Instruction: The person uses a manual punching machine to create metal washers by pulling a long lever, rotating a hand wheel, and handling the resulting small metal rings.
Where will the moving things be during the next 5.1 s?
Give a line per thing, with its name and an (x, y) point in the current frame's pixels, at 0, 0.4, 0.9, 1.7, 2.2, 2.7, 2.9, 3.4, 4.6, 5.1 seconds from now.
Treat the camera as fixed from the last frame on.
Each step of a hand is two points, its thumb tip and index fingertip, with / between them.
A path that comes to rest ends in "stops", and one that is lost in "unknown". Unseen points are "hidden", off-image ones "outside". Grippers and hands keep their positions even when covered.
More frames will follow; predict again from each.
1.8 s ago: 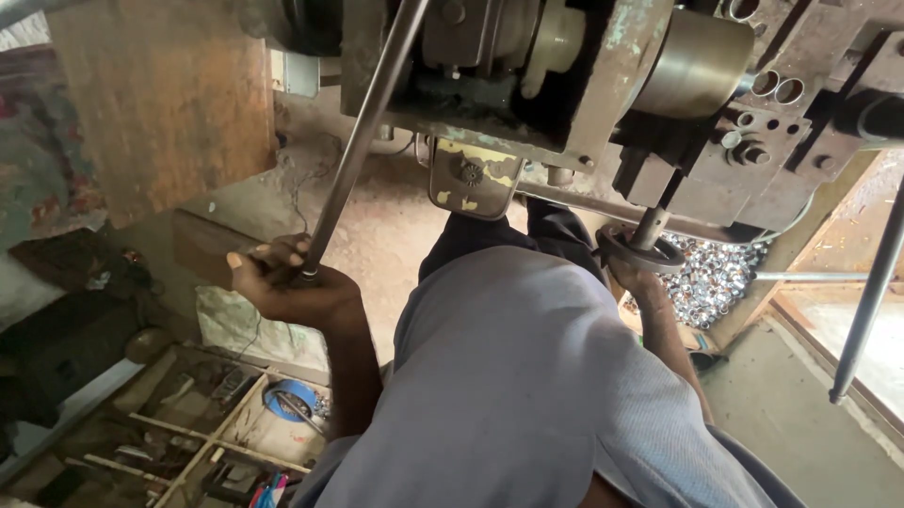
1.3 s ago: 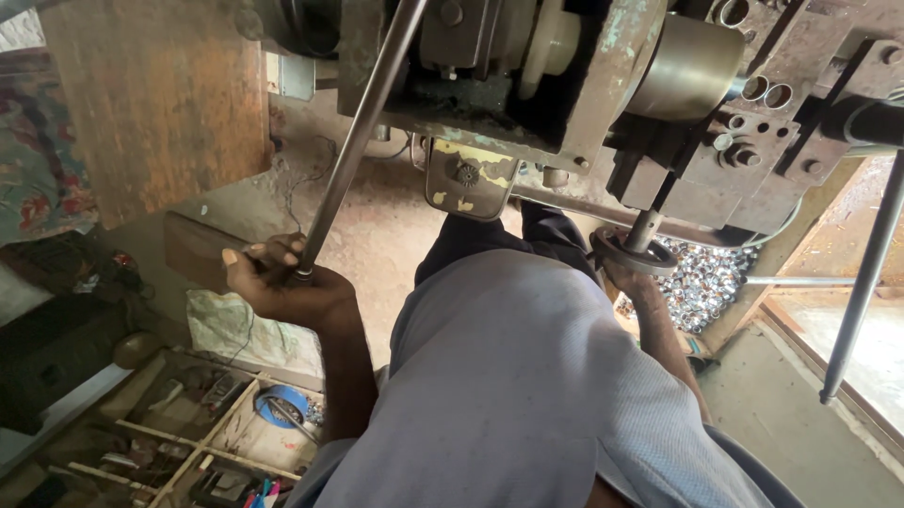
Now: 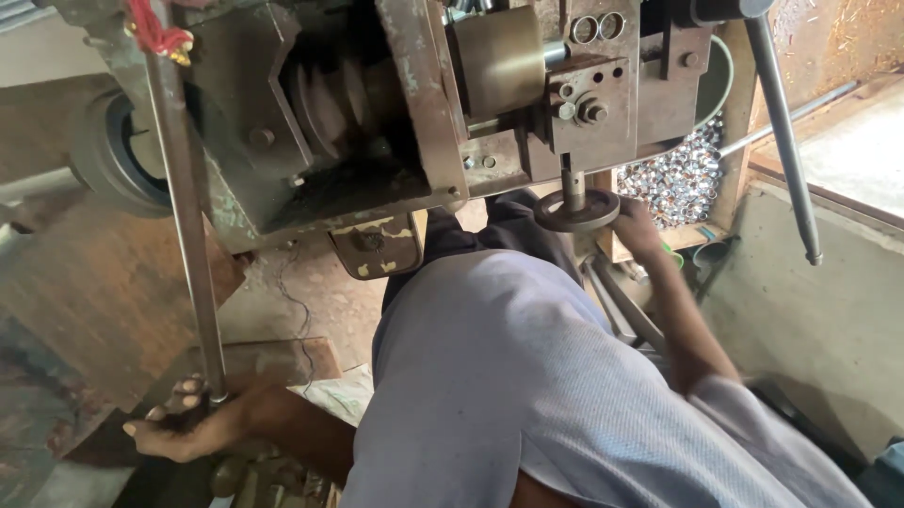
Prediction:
long steel lever: (186, 212) (183, 198) (187, 201) (190, 202) (201, 200) (178, 204) (187, 202) (185, 204) (204, 203) (202, 204)
left hand: (178, 384)/(123, 429) (179, 373)/(118, 412) (165, 381)/(120, 404) (187, 366)/(124, 411) (186, 373)/(130, 423) (173, 376)/(99, 425) (138, 413)/(128, 403) (163, 391)/(107, 423) (150, 425)/(188, 395) (156, 424)/(191, 396)
right hand: (588, 221)/(583, 204) (607, 218)/(575, 229) (645, 218)/(597, 233) (576, 246)/(567, 235) (545, 228)/(532, 224) (539, 234)/(541, 230) (600, 221)/(573, 233) (640, 213)/(595, 230) (553, 231)/(545, 223) (545, 228)/(544, 220)

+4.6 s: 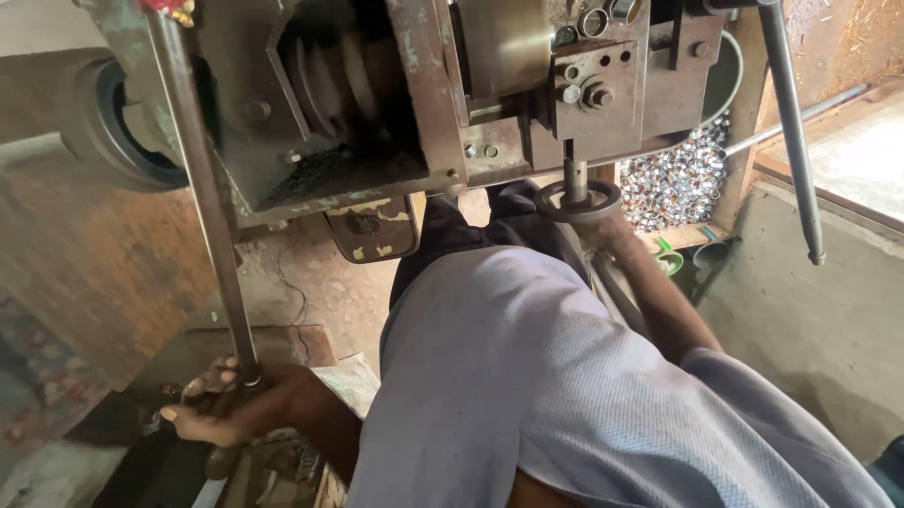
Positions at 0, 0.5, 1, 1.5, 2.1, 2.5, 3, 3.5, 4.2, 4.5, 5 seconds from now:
long steel lever: (206, 193) (204, 195) (210, 195) (183, 195) (182, 199) (189, 195) (187, 198) (204, 197) (182, 199) (186, 198) (190, 198)
left hand: (164, 417)/(200, 386) (170, 416)/(203, 388) (167, 417)/(191, 386) (188, 370)/(120, 417) (137, 426)/(155, 392) (179, 379)/(126, 409) (183, 370)/(124, 418) (210, 369)/(156, 417) (187, 375)/(122, 418) (183, 368)/(126, 415) (185, 370)/(130, 414)
right hand: (562, 213)/(553, 205) (553, 210)/(553, 202) (549, 214)/(552, 202) (597, 209)/(588, 198) (643, 205)/(596, 214) (659, 199)/(616, 227) (567, 204)/(566, 202) (582, 213)/(568, 204) (561, 218)/(560, 209) (650, 198)/(602, 206) (617, 205)/(599, 211)

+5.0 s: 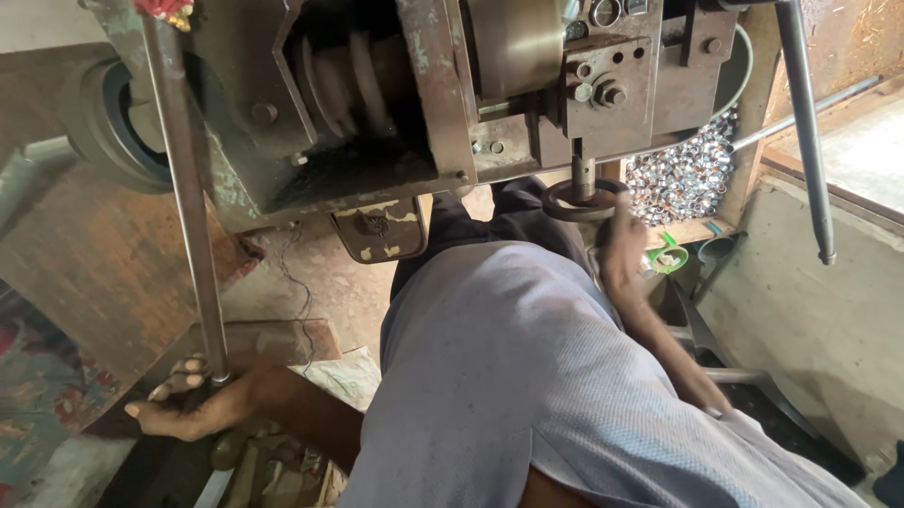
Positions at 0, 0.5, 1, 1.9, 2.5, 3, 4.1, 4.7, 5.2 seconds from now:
long steel lever: (188, 190) (190, 193) (185, 194) (177, 190) (181, 191) (222, 191) (191, 171) (190, 178) (187, 179)
left hand: (184, 364)/(128, 407) (197, 362)/(128, 412) (186, 364)/(125, 413) (176, 365)/(116, 410) (197, 359)/(123, 410) (171, 404)/(155, 428) (175, 361)/(120, 407) (177, 363)/(117, 413) (200, 362)/(137, 421)
right hand: (617, 201)/(598, 207) (587, 231)/(575, 225) (547, 218)/(544, 206) (652, 195)/(604, 214) (566, 194)/(563, 192) (575, 224)/(544, 220) (656, 189)/(606, 215) (552, 206)/(546, 213) (552, 213)/(552, 203)

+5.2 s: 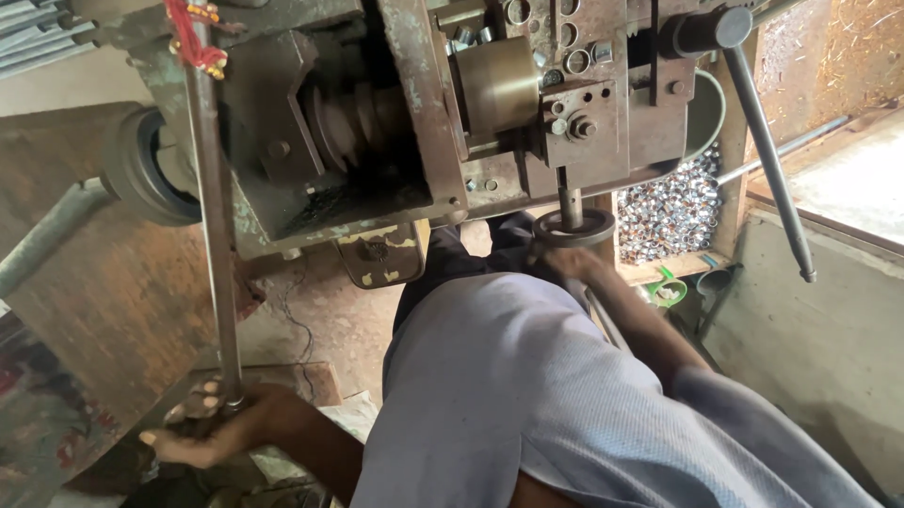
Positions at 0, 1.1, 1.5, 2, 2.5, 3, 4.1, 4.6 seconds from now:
left hand: (216, 385)/(155, 440) (203, 384)/(139, 437) (190, 390)/(135, 435) (197, 386)/(139, 432) (229, 386)/(175, 434) (200, 387)/(138, 436) (199, 390)/(143, 434) (204, 387)/(147, 431)
right hand: (548, 248)/(547, 239) (630, 225)/(588, 237) (640, 219)/(607, 253) (576, 231)/(572, 234) (571, 236)/(557, 234) (595, 241)/(586, 234) (624, 228)/(593, 246) (592, 249)/(582, 246)

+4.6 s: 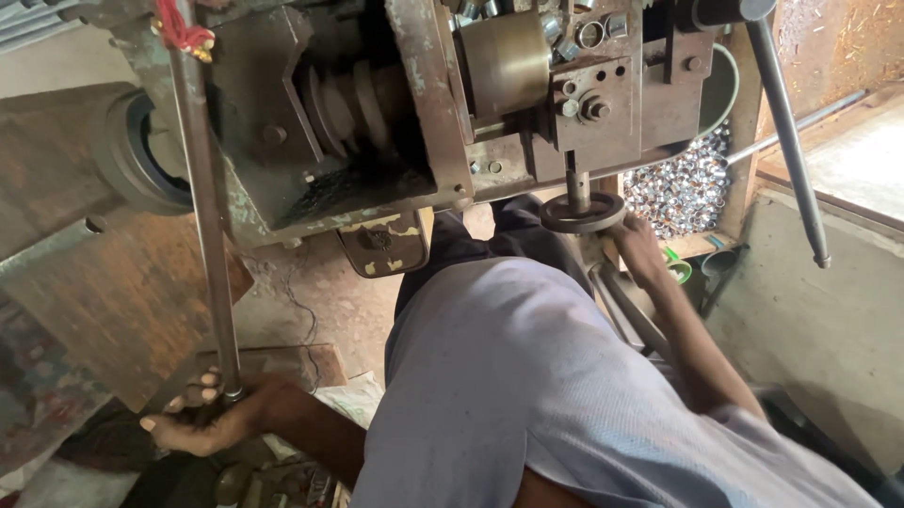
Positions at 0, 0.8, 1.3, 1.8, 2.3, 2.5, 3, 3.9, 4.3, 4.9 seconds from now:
left hand: (203, 374)/(145, 421) (223, 381)/(173, 427) (220, 379)/(176, 423) (224, 380)/(175, 424) (174, 431)/(192, 403) (164, 435)/(195, 408) (202, 378)/(139, 430) (199, 378)/(141, 426) (206, 377)/(145, 428) (211, 379)/(149, 433)
right hand: (600, 227)/(589, 224) (554, 222)/(544, 214) (543, 224)/(552, 215) (545, 227)/(550, 212) (543, 230)/(547, 215) (542, 228)/(552, 215) (590, 239)/(579, 237) (651, 206)/(611, 235) (640, 206)/(604, 222) (554, 246)/(547, 245)

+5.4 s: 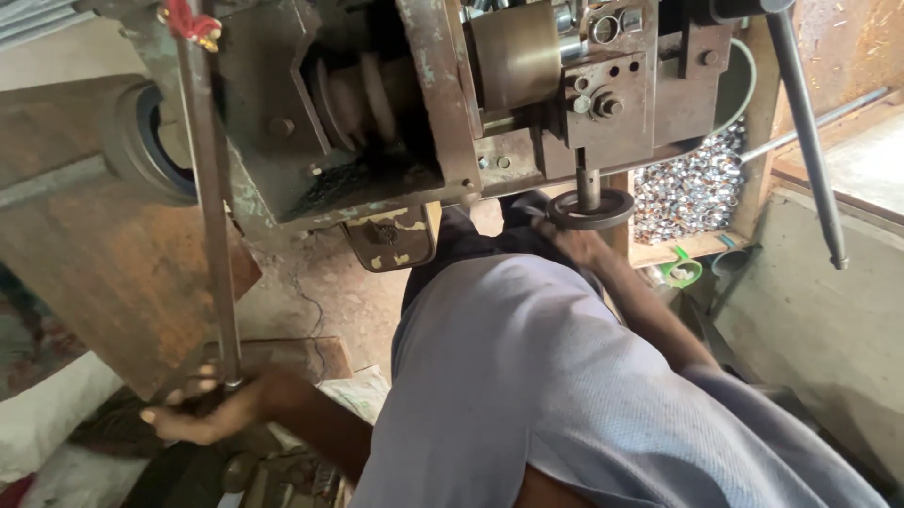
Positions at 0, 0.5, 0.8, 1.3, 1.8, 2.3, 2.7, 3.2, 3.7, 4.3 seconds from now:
long steel lever: (210, 196) (209, 194) (205, 195) (210, 202) (242, 208) (237, 201) (208, 203) (210, 199) (214, 203) (218, 203)
left hand: (208, 370)/(150, 417) (206, 368)/(146, 415) (204, 366)/(146, 413) (212, 368)/(150, 416) (208, 379)/(175, 400) (226, 365)/(179, 417) (205, 372)/(146, 420) (203, 371)/(150, 414) (225, 366)/(158, 417) (237, 372)/(184, 423)
right hand: (550, 229)/(550, 223) (570, 226)/(561, 228) (654, 202)/(608, 216) (625, 204)/(603, 218) (612, 240)/(598, 234) (567, 226)/(559, 215) (562, 222)/(565, 210) (662, 200)/(617, 225) (592, 217)/(581, 219) (565, 219)/(562, 209)

